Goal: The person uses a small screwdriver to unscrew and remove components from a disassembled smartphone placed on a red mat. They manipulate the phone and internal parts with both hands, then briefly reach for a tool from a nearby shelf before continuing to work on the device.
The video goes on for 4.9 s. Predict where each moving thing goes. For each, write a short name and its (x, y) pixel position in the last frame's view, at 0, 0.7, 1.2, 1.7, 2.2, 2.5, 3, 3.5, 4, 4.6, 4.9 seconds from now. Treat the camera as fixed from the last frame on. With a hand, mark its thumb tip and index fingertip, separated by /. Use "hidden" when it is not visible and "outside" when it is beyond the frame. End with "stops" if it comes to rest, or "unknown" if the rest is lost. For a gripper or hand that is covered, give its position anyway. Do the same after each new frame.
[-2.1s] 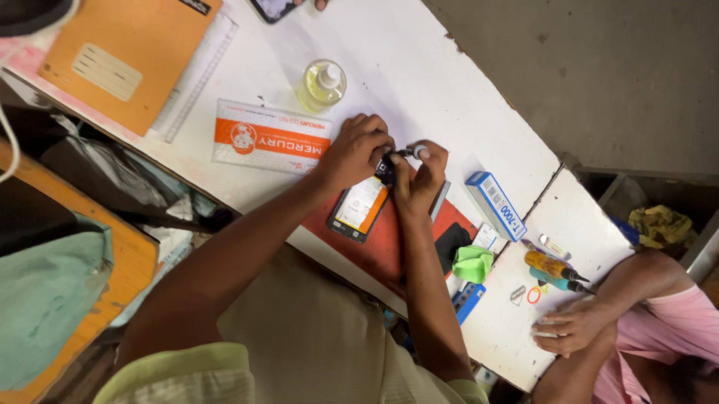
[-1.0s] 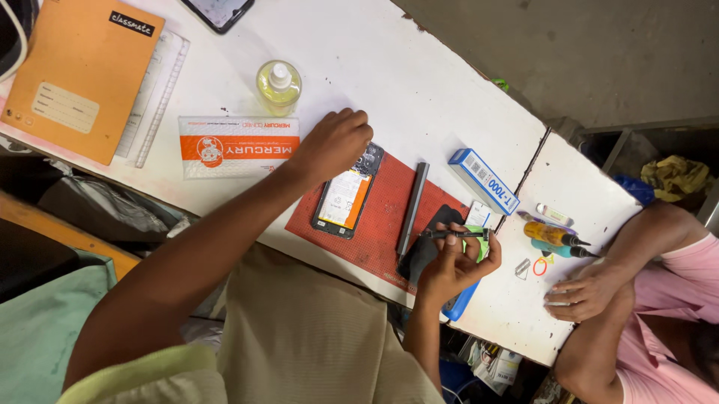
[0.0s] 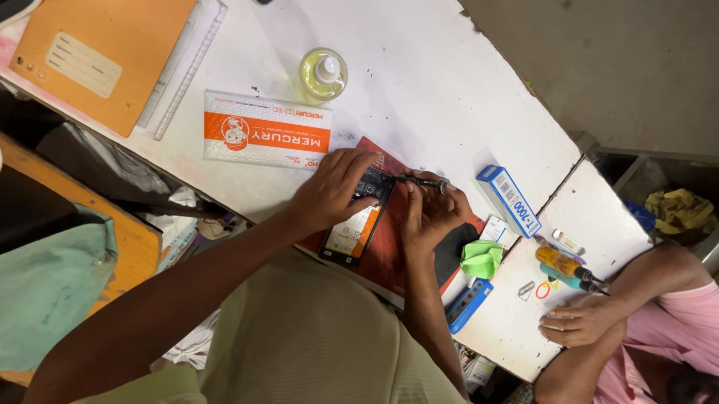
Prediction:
disassembled smartphone with exposed battery: (358, 218) (358, 218) (357, 217) (357, 215) (352, 221) (352, 221) (352, 221) (352, 221) (352, 221) (346, 217) (344, 218)
small precision screwdriver: (420, 182) (413, 182) (401, 184) (448, 194) (462, 257) (437, 259) stops
black smartphone with blue lock screen: hidden hidden hidden hidden hidden hidden (223, 160) (238, 149) (245, 148) (248, 155) (248, 155)
left hand: (375, 201)/(375, 153) (374, 203)/(375, 156) (372, 202)/(373, 154) (362, 186)/(368, 156) outside outside (183, 159)/(251, 156) (208, 150)/(210, 136) (275, 214)/(273, 188) (311, 237)/(308, 208) (305, 229)/(307, 204)
right hand: (410, 185)/(444, 186) (406, 186)/(435, 186) (393, 187)/(414, 191) (447, 191)/(481, 193) (453, 251)/(460, 242) (443, 276)/(448, 268) (423, 268)/(428, 261) (419, 245)/(442, 231) (421, 261)/(437, 242) (359, 259)/(379, 237) (345, 259)/(373, 232)

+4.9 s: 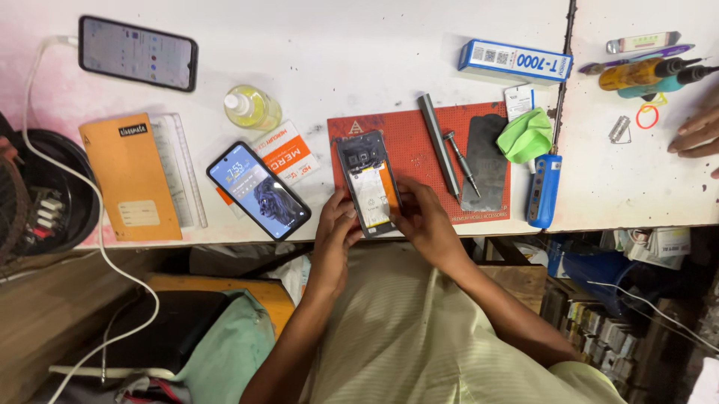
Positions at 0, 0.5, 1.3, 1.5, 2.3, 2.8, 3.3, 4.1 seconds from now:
disassembled smartphone with exposed battery: (370, 184) (389, 198) (413, 205) (402, 214) (387, 182) (373, 162) (386, 152) (390, 227)
left hand: (346, 214)/(342, 193) (383, 221)/(366, 201) (398, 232)/(385, 205) (387, 211)/(376, 164) (412, 202)/(435, 171) (401, 192)/(418, 163) (379, 180)/(396, 150) (375, 208)/(357, 157)
right hand: (393, 216)/(402, 179) (414, 236)/(418, 191) (430, 249)/(444, 200) (424, 257)/(428, 208) (430, 172)/(414, 170) (417, 176)/(400, 166) (437, 169)/(422, 149) (414, 237)/(415, 188)

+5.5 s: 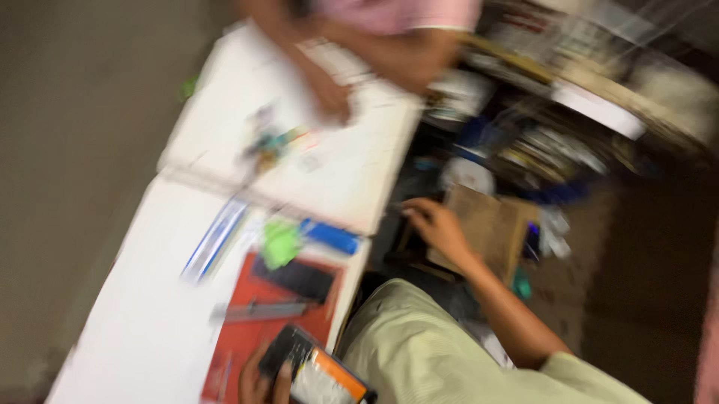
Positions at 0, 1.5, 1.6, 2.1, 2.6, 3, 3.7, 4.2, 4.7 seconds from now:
disassembled smartphone with exposed battery: (318, 374) (372, 264) (377, 266) (366, 286) (376, 308) (349, 334) outside stops
black tweezers: hidden hidden hidden hidden hidden (449, 266) (330, 349) (324, 352) (320, 348)
left hand: (278, 338)/(261, 314) (340, 150)/(382, 156) (345, 149)/(387, 154) (371, 170)/(386, 152) (364, 281)/(361, 252) (325, 313)/(314, 283) outside/(255, 392) stops
right hand: (409, 213)/(405, 205) outside outside outside (602, 277)/(598, 272) (453, 271)/(446, 267) (330, 367)/(319, 356) (324, 374)/(317, 365) (317, 374)/(312, 366)

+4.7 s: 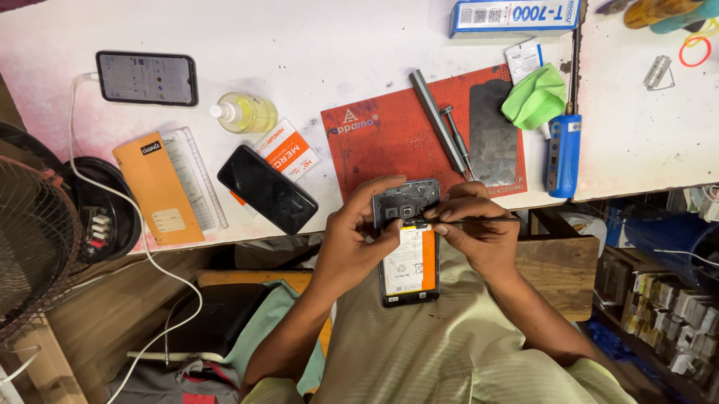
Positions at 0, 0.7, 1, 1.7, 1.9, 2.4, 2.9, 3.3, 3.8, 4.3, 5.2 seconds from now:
disassembled smartphone with exposed battery: (407, 242) (403, 241) (403, 241) (404, 242) (404, 242) (401, 242) (403, 242) (404, 246) (403, 244) (406, 247) (367, 237)
black tweezers: (467, 220) (460, 207) (462, 215) (463, 208) (464, 209) (459, 227) (461, 224) (461, 208) (467, 226) (464, 206) (484, 164)
left hand: (402, 227)/(402, 180) (396, 222)/(398, 176) (395, 222)/(398, 177) (399, 223)/(401, 176) (398, 223)/(400, 177) (396, 222)/(397, 178) (398, 223)/(399, 176) (399, 226)/(401, 178) (397, 227)/(401, 180) (402, 228)/(406, 180) (349, 215)/(340, 176)
right hand: (436, 228)/(446, 220) (434, 218)/(444, 210) (434, 224)/(444, 213) (439, 218)/(450, 209) (438, 221)/(450, 211) (431, 234)/(443, 229) (432, 228)/(443, 224) (442, 220)/(451, 209) (435, 232)/(444, 222) (443, 216)/(452, 208) (456, 164)/(465, 160)

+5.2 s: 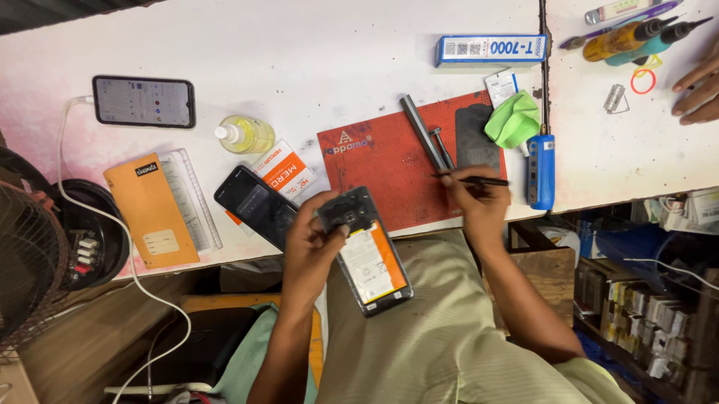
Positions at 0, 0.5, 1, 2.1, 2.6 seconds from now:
disassembled smartphone with exposed battery: (366, 251) (354, 254) (410, 208) (380, 184) (380, 185)
black tweezers: (472, 180) (462, 172) (446, 194) (408, 181) (406, 180)
left hand: (348, 230)/(339, 193) (338, 232)/(325, 199) (322, 221)/(270, 201) (272, 214)/(224, 207) (275, 213)/(226, 203)
right hand: (446, 180)/(454, 177) (446, 177)/(446, 171) (422, 211)/(417, 200) (389, 190)/(392, 184) (394, 184)/(400, 173)

